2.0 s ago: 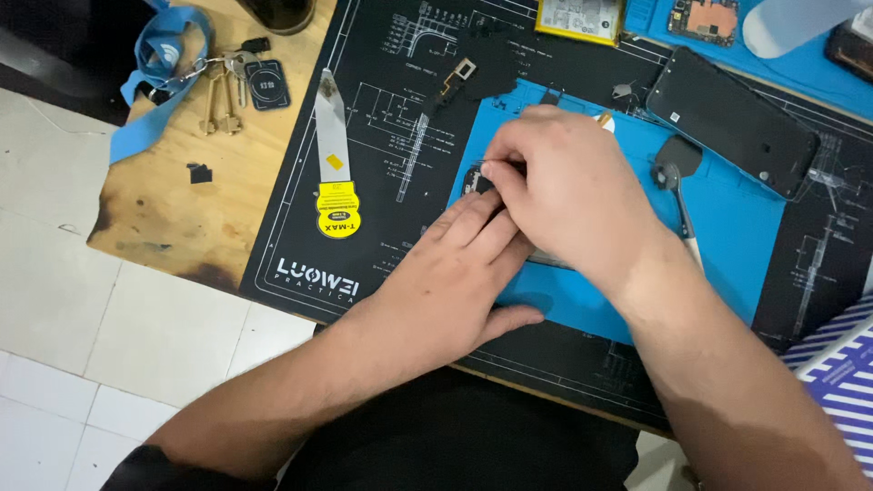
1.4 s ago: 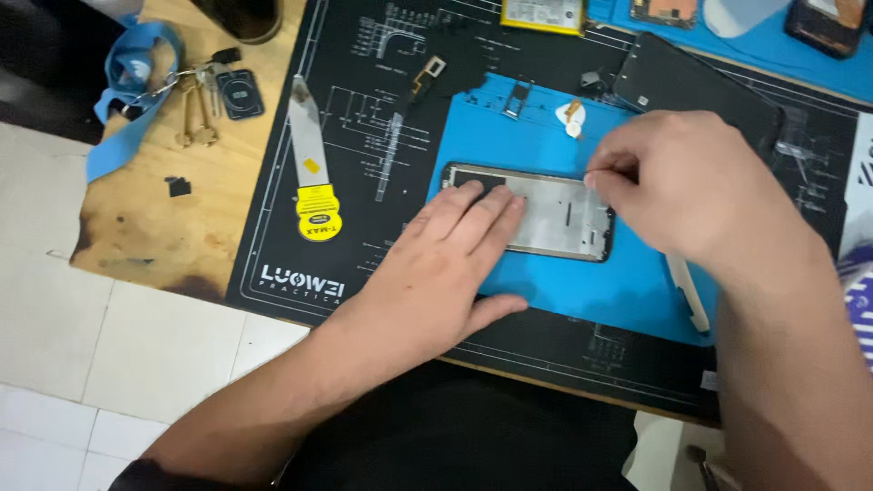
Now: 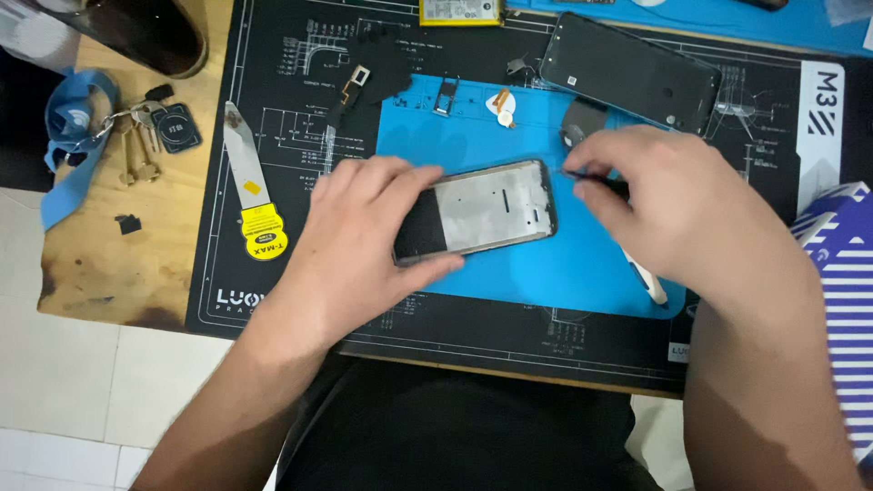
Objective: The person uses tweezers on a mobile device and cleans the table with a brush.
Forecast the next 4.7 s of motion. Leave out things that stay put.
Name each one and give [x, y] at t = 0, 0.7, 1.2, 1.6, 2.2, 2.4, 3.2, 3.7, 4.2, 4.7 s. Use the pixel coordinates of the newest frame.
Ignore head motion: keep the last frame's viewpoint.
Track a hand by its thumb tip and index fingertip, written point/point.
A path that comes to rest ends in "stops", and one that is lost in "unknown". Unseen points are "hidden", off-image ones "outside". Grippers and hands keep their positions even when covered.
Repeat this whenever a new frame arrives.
phone frame with silver plate: [473, 211] [456, 219] [461, 218] [478, 226] stops
black tweezers: [603, 181] [581, 171] [567, 155] [559, 151] [563, 149] [562, 149] hidden hidden [544, 145] [565, 133]
left hand: [459, 264]/[440, 171] [469, 282]/[408, 141] [472, 336]/[472, 215] [468, 326]/[485, 247] [470, 327]/[488, 250] [470, 327]/[488, 250] [466, 329]/[486, 255] [467, 327]/[484, 257] [467, 328]/[485, 254] [461, 323]/[484, 248]
right hand: [577, 188]/[567, 162] [566, 172]/[555, 163] [551, 156]/[545, 141] [543, 150]/[539, 148] [539, 148]/[539, 149] [537, 149]/[540, 149] [503, 141]/[511, 143] [499, 137]/[507, 145] [533, 144]/[537, 155] [545, 132]/[545, 138]

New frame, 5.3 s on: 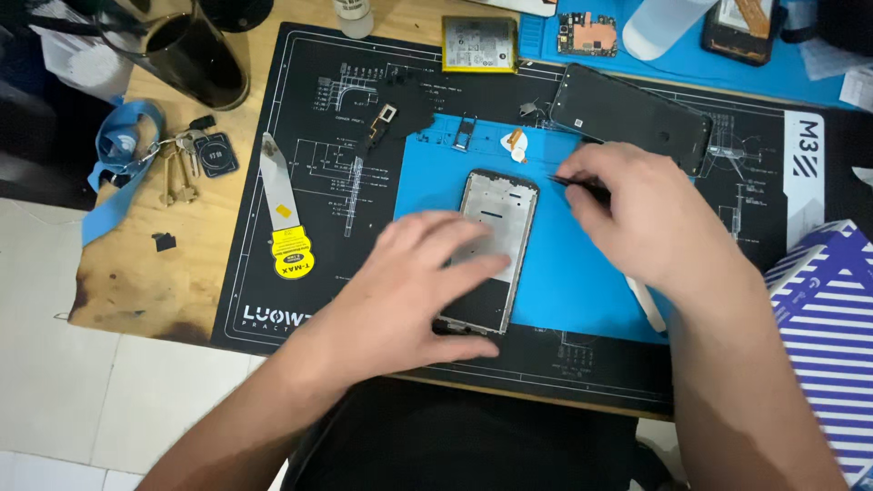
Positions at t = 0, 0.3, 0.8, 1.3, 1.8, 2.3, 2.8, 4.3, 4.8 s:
phone frame with silver plate: [487, 254] [480, 234] [474, 219] [469, 234] stops
black tweezers: [587, 185] [594, 200] [584, 219] [583, 220] [584, 238] [586, 243] [586, 242] [591, 241] [584, 243]
left hand: [494, 357]/[506, 265] [471, 329]/[503, 299] [466, 296]/[453, 200] [430, 285]/[455, 218] [451, 279]/[448, 217] stops
right hand: [574, 188]/[558, 177] [568, 206]/[555, 190] [564, 232]/[545, 215] [563, 234]/[555, 218] [569, 255]/[558, 243] [569, 262]/[558, 253] [569, 263]/[556, 251] [571, 261]/[565, 248] [565, 261]/[558, 255]

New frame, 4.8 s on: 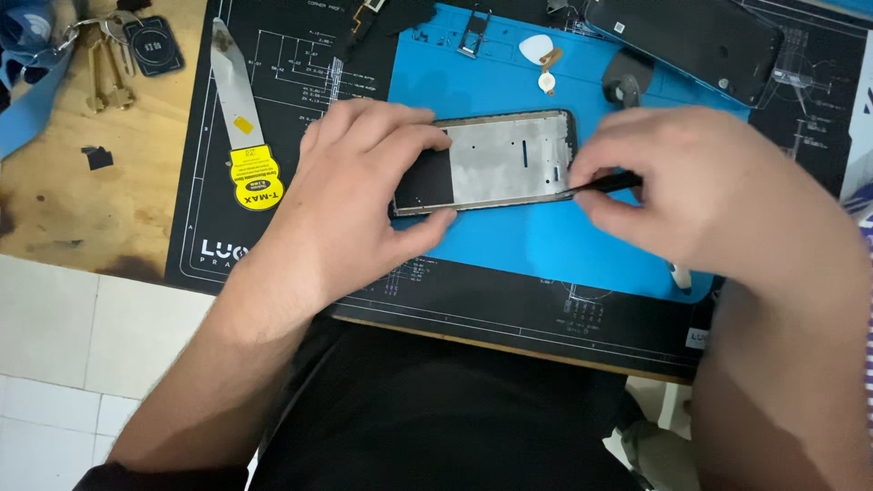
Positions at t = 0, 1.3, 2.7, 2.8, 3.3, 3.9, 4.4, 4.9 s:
phone frame with silver plate: [482, 164] [475, 165] [476, 165] [479, 165] [506, 197] stops
black tweezers: [610, 183] [498, 205] [616, 141] [624, 146] [634, 149] [626, 128] [651, 148] [636, 142]
left hand: [451, 215]/[446, 137] [410, 235]/[449, 143] [456, 232]/[435, 104] [452, 224]/[441, 119] [470, 266]/[476, 160] [483, 311]/[495, 185] [480, 319]/[498, 139] [480, 312]/[496, 173]
right hand: [585, 203]/[577, 196] [478, 215]/[478, 211] [616, 159]/[611, 121] [623, 166]/[618, 134] [630, 152]/[610, 141] [597, 126]/[601, 103] [632, 148]/[626, 132] [613, 141]/[613, 136]

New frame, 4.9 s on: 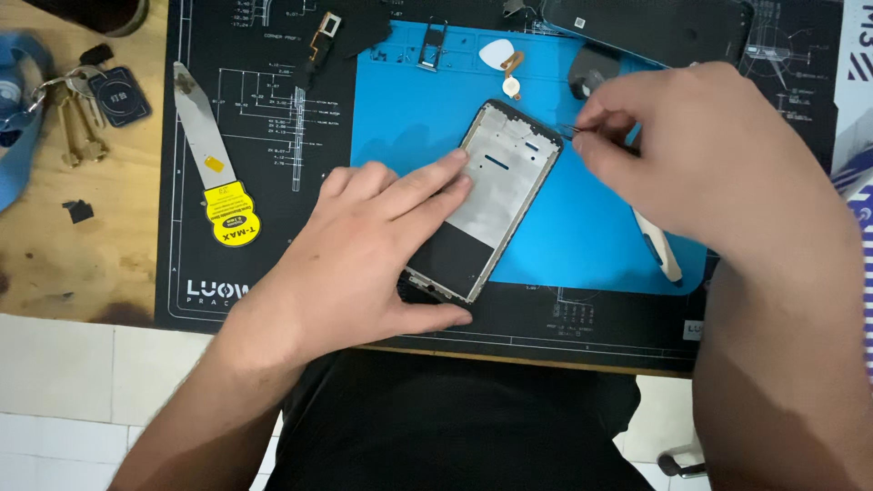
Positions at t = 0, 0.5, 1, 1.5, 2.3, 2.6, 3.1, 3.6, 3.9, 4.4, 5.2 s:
black tweezers: [607, 136] [576, 125] [548, 114] [536, 109] [612, 146] [618, 135] [605, 131] [575, 117] [568, 111] [517, 96] [632, 112]
right hand: [584, 138]/[584, 132] [552, 118]/[558, 140] [536, 100]/[540, 127] [530, 102]/[533, 123] [581, 143]/[584, 148] [590, 130]/[588, 128] [583, 126]/[585, 141] [565, 110]/[574, 133] [557, 107]/[577, 143] [511, 88]/[518, 113] [587, 112]/[593, 92]

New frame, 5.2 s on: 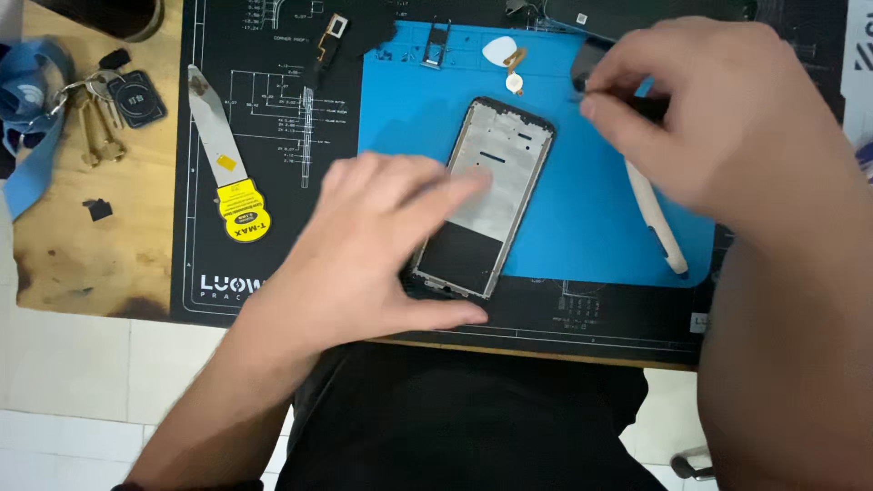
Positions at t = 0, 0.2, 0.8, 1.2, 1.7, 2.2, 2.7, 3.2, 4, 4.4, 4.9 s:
phone frame with silver plate: [482, 199] [484, 199] [489, 199] [489, 200] [490, 199] [490, 199] [491, 201] [490, 201] [479, 168] stops
black tweezers: [634, 104] [626, 119] [606, 119] [596, 115] [590, 109] [585, 106] [583, 109] [555, 104] [581, 115] [574, 137] [591, 185]
left hand: [482, 322]/[483, 183] [474, 318]/[478, 205] [493, 330]/[485, 209] [501, 310]/[489, 228] [500, 311]/[490, 229] [499, 311]/[492, 229] [502, 311]/[491, 229] [498, 310]/[491, 230] [477, 271]/[465, 222] [478, 270]/[467, 219] [475, 275]/[473, 214]
right hand: [589, 105]/[595, 85] [582, 125]/[589, 103] [572, 129]/[580, 110] [571, 114]/[568, 100] [564, 108]/[559, 94] [555, 106]/[553, 94] [552, 110]/[550, 93] [530, 105]/[529, 109] [569, 112]/[561, 110] [561, 141]/[567, 137] [567, 206]/[572, 151]

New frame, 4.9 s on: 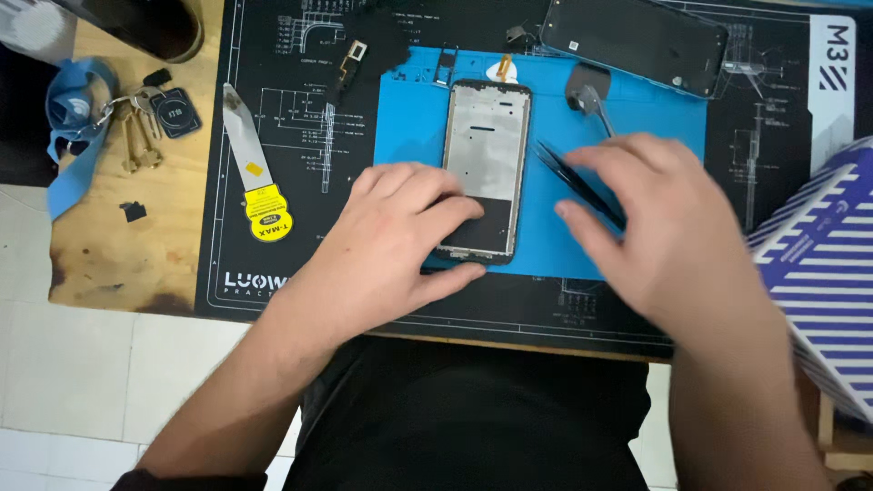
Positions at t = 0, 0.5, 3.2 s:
left hand: [480, 274]/[478, 216] [518, 261]/[509, 156] [550, 321]/[576, 192]
right hand: [563, 208]/[567, 160] [659, 184]/[622, 130] [389, 361]/[381, 185]

